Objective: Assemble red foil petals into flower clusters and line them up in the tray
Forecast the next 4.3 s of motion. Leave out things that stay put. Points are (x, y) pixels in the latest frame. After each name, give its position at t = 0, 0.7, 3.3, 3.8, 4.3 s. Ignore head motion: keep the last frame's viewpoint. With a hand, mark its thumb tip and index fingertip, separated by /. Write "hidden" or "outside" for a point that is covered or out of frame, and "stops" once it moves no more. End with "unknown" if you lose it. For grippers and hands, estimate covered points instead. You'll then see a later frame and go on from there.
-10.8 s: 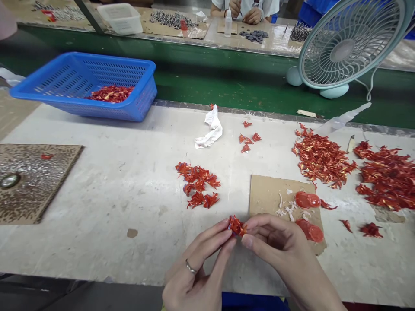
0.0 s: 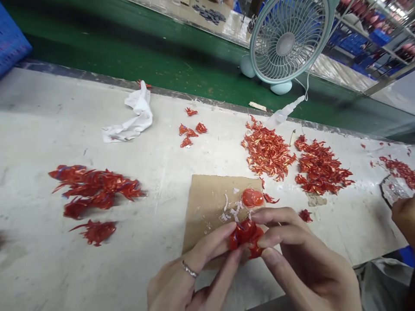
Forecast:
red foil flower cluster: (242, 235) (240, 235) (250, 253) (250, 300) (237, 281)
red foil petal: (257, 248) (249, 240) hidden hidden hidden
right hand: (258, 247)/(256, 250) (253, 242)/(248, 246) (245, 259)/(240, 238) outside/(239, 306) (229, 293)/(220, 284)

